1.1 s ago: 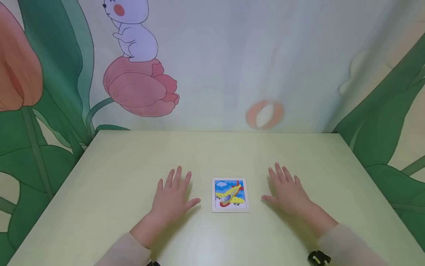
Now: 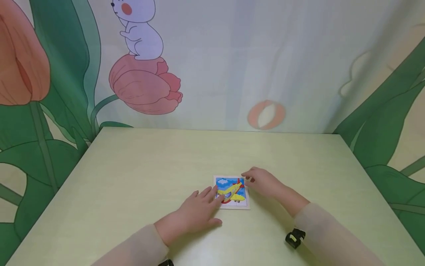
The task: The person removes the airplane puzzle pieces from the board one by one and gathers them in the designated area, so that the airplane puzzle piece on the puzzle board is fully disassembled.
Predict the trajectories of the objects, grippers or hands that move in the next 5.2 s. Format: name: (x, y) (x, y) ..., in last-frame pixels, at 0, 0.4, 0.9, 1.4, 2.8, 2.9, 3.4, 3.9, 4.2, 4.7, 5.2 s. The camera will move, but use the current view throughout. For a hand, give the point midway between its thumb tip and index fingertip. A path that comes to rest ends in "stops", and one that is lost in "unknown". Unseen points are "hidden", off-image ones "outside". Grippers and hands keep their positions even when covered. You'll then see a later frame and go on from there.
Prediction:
puzzle piece with red airplane tail: (240, 183) (240, 183) (240, 182) (240, 182) (239, 182) (239, 181) (239, 182) (239, 181) (239, 181) (240, 181) (250, 181)
left hand: (222, 202) (234, 199) stops
right hand: (240, 177) (239, 180) (239, 181) (239, 180) (238, 175) (239, 174) (240, 174) (240, 175) (240, 175) (241, 173) (249, 174)

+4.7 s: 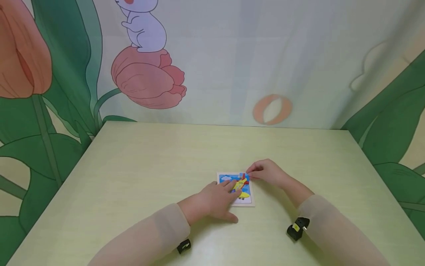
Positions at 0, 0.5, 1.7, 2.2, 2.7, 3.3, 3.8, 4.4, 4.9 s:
puzzle piece with red airplane tail: (244, 177) (254, 178) (291, 179) (306, 181) (314, 182) stops
right hand: (245, 170) (254, 171) (288, 172) (301, 174) (309, 175) (308, 175) (308, 176) (294, 167) (269, 169)

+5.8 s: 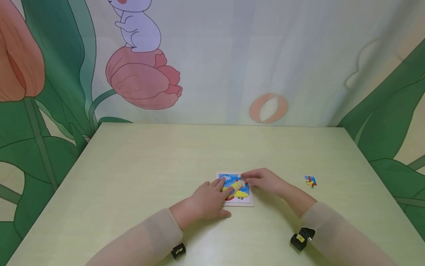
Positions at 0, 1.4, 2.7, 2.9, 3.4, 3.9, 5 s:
blue sky puzzle piece with yellow tip: (234, 178) (235, 178) (234, 177) (234, 177) (234, 176) (240, 175) (258, 175)
right hand: (241, 175) (239, 173) (237, 171) (237, 171) (239, 172) (244, 170) (260, 170)

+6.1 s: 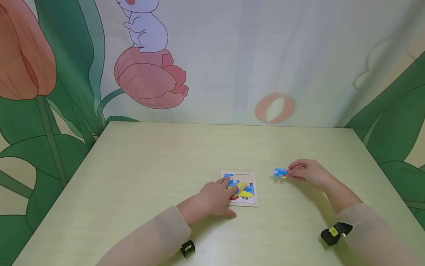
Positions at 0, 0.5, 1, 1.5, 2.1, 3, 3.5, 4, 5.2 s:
blue sky puzzle piece with yellow tip: (281, 173) (289, 173) (295, 180) (298, 180) stops
right hand: (283, 168) (290, 168) (294, 173) (296, 173) (297, 173) (293, 167) (255, 169) (237, 169) (236, 166)

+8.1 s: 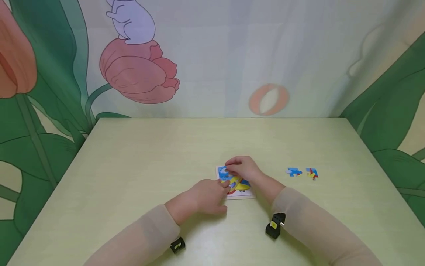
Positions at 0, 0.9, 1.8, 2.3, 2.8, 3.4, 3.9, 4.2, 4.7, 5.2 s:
blue puzzle piece with white cloud: (224, 171) (232, 169) (246, 168) (255, 167) (259, 166) (267, 167) (267, 170) (269, 170) stops
right hand: (225, 163) (234, 162) (248, 160) (255, 159) (260, 159) (267, 159) (266, 162) stops

